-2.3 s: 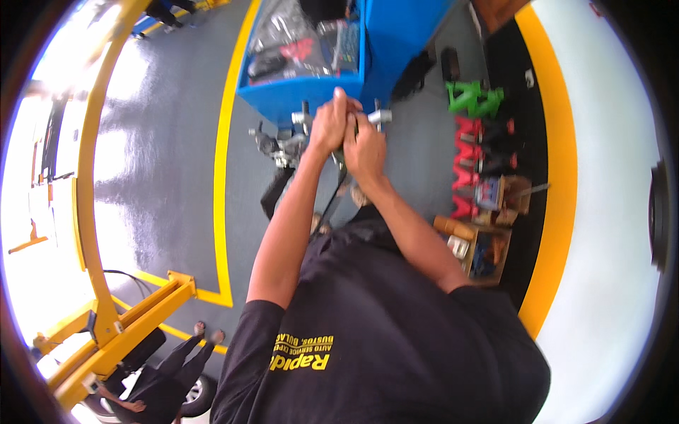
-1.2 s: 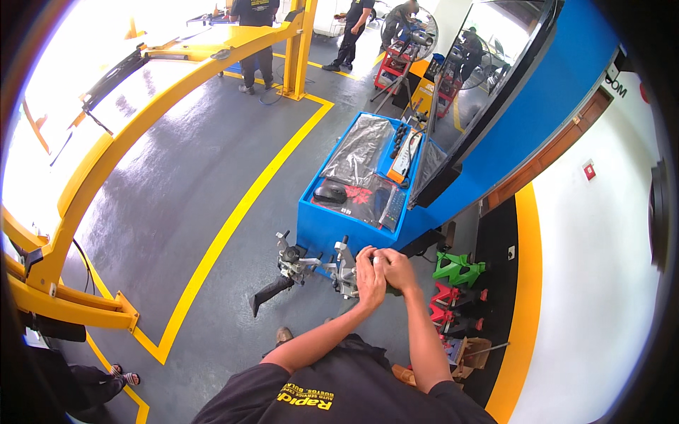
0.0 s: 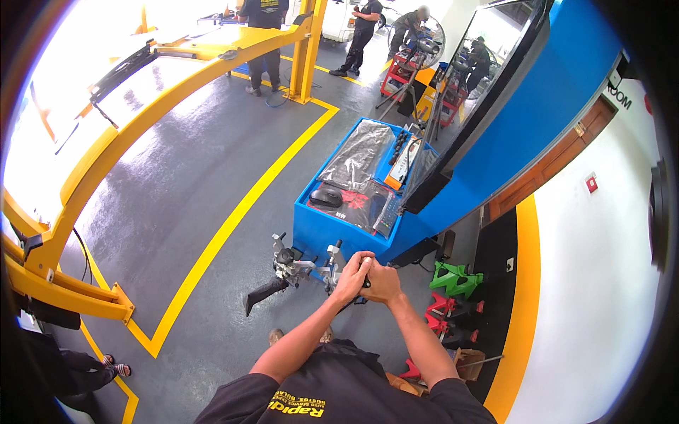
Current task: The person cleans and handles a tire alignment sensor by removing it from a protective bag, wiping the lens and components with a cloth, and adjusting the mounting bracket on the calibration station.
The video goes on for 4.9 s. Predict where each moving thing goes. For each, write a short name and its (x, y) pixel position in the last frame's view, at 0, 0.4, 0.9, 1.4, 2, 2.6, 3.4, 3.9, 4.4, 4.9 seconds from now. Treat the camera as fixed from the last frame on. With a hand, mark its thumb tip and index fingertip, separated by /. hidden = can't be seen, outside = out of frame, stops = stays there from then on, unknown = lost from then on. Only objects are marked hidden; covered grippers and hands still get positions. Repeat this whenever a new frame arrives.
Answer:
left hand: (367, 258)/(372, 255) (372, 257)/(377, 259) (292, 241)/(294, 189) (20, 210)/(20, 181) (39, 226)/(44, 183) (377, 280)/(362, 257) (375, 269)/(360, 248) (370, 268)/(366, 253) (362, 287)/(356, 266) (336, 397)/(342, 387)
right hand: (357, 283)/(365, 262) (356, 278)/(369, 261) (356, 274)/(372, 265) (356, 270)/(372, 262) (355, 275)/(375, 264) (360, 273)/(373, 267) (365, 276)/(368, 260) (360, 277)/(367, 264) (358, 276)/(371, 259) (339, 408)/(338, 406)

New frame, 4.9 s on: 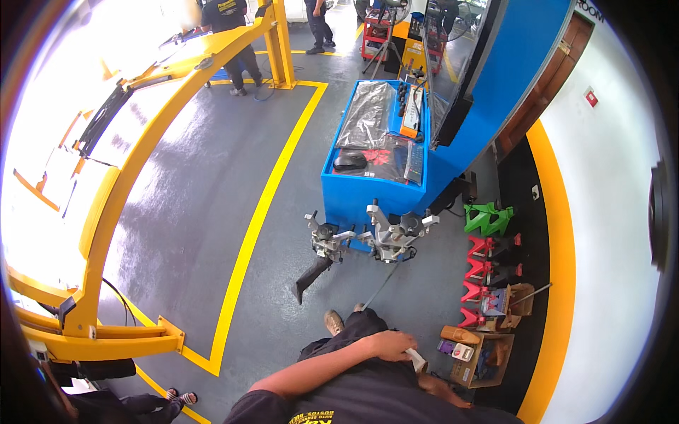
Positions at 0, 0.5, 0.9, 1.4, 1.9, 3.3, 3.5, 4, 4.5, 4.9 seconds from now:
black drawstring cover bag: hidden hidden (397, 358) (397, 358) (387, 359) (311, 366) (294, 365) (261, 362) (274, 366) (290, 369)
dark green cloth: hidden hidden outside (380, 398) (343, 375) hidden hidden hidden (224, 371) hidden
left hand: (410, 357)/(413, 347) (412, 369)/(408, 352) (397, 381)/(401, 363) (374, 387)/(373, 377) (345, 376)/(346, 374) (292, 330)/(318, 323) (250, 332)/(277, 321) (253, 355)/(269, 338) (205, 353)/(223, 328) (231, 352)/(227, 340)
right hand: (412, 371)/(411, 369) (425, 366)/(420, 369) (406, 403)/(398, 402) (386, 385)/(384, 381) (378, 369)/(375, 368) outside (369, 413)/(371, 401) (258, 413)/(270, 389) (319, 374)/(317, 368) (346, 371)/(347, 365)

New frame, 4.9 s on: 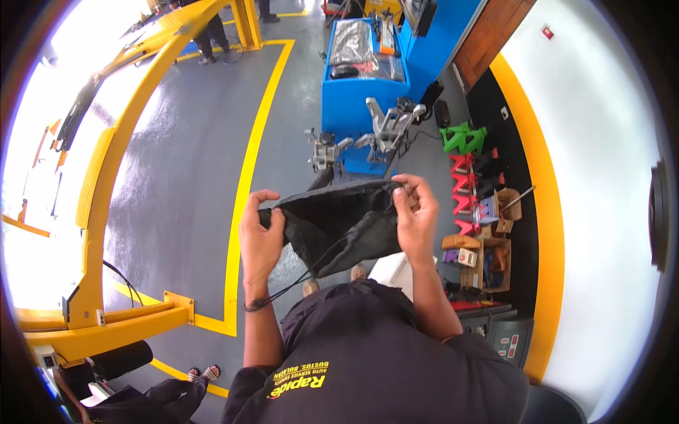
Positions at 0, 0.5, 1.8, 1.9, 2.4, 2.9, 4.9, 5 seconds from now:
black drawstring cover bag: (337, 223) (329, 221) (316, 235) (324, 240) (362, 226) (353, 230) (384, 184) (384, 184)
dark green cloth: hidden hidden (276, 257) (286, 255) (324, 245) (348, 239) (372, 164) (372, 164)
left hand: (278, 211)/(273, 198) (285, 231)/(299, 195) (270, 242)/(274, 205) (282, 244)/(286, 208) (350, 224)/(342, 204) (356, 219)/(338, 203) (403, 143)/(391, 152) (403, 143)/(391, 151)
right hand: (396, 189)/(395, 182) (368, 205)/(370, 193) (366, 247)/(363, 231) (369, 254)/(368, 231) (385, 228)/(382, 221) (369, 218)/(368, 213) (397, 160)/(396, 158) (397, 159)/(396, 158)

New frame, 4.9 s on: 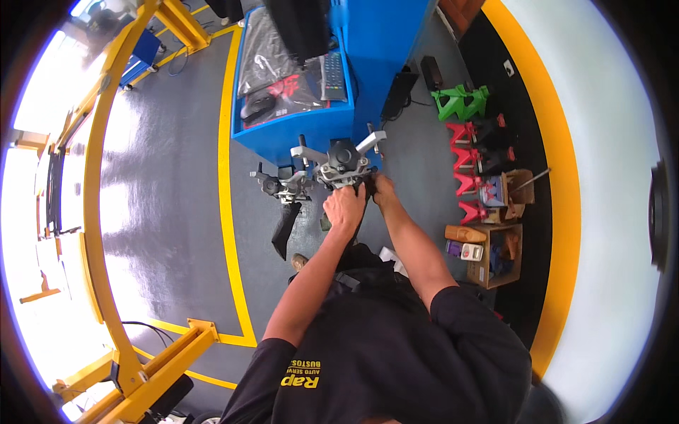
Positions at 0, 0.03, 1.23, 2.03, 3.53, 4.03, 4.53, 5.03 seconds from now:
black drawstring cover bag: (359, 210) (359, 211) (352, 218) (341, 227) stops
dark green cloth: (325, 223) (325, 224) hidden (304, 332) hidden hidden hidden hidden
white foam box cover: (392, 260) (392, 260) (392, 260) (392, 260) outside hidden hidden hidden
left hand: (363, 184)/(350, 195) (362, 185)/(349, 195) (337, 180)/(331, 176) (309, 311)/(313, 317) unknown
right hand: (371, 173)/(370, 170) (370, 174)/(369, 171) (374, 192)/(379, 186) (365, 304)/(368, 301) outside unknown

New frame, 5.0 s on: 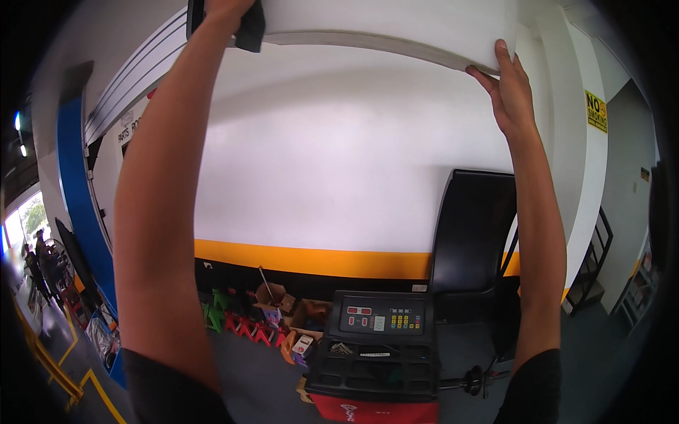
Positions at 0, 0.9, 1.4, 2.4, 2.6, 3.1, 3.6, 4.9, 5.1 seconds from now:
dark green cloth: (251, 28) (146, 122) outside hidden hidden hidden hidden (83, 353) (85, 351)
white foam box cover: (382, 19) (235, 50) hidden hidden hidden hidden hidden hidden hidden
bunch of black clamp pegs: hidden hidden hidden hidden hidden (104, 318) (104, 318) (98, 368) (118, 386)
left hand: outside (151, 74)/(146, 79) outside unknown
right hand: (502, 40)/(492, 42) (307, 13)/(320, 4) (315, 411)/(311, 406) outside outside (80, 386)/(83, 386) (108, 321)/(109, 311) (94, 362)/(96, 365) (117, 379)/(118, 382)

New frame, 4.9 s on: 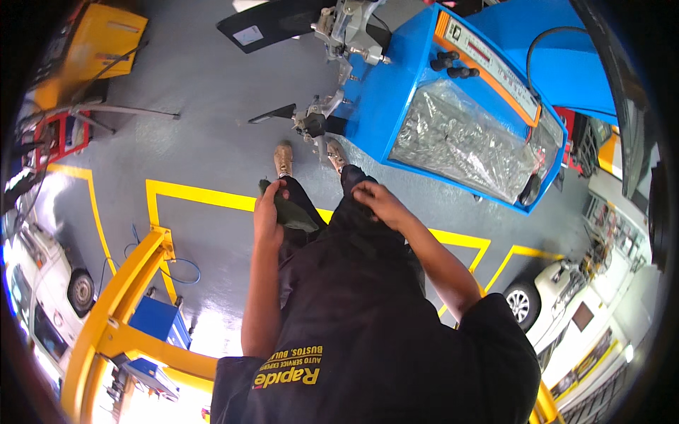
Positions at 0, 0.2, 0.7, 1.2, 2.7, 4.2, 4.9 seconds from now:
dark green cloth: (292, 212) (261, 192) (299, 192) (302, 195) (270, 218) (261, 175) (268, 110)
bunch of black clamp pegs: (367, 198) (358, 176) (340, 167) (337, 170) (343, 197) (335, 146) (335, 154)
left hand: (274, 182)/(282, 184) (269, 161)/(269, 167) (321, 159)/(312, 158) (315, 164)/(312, 168) (274, 199)/(274, 202) (283, 150)/(294, 144) (299, 93)/(301, 91)
right hand: (355, 196)/(353, 195) (353, 165)/(351, 168) (339, 158)/(339, 158) (335, 164)/(331, 162) (316, 158)/(323, 155) (322, 141)/(323, 140) (302, 114)/(325, 127)

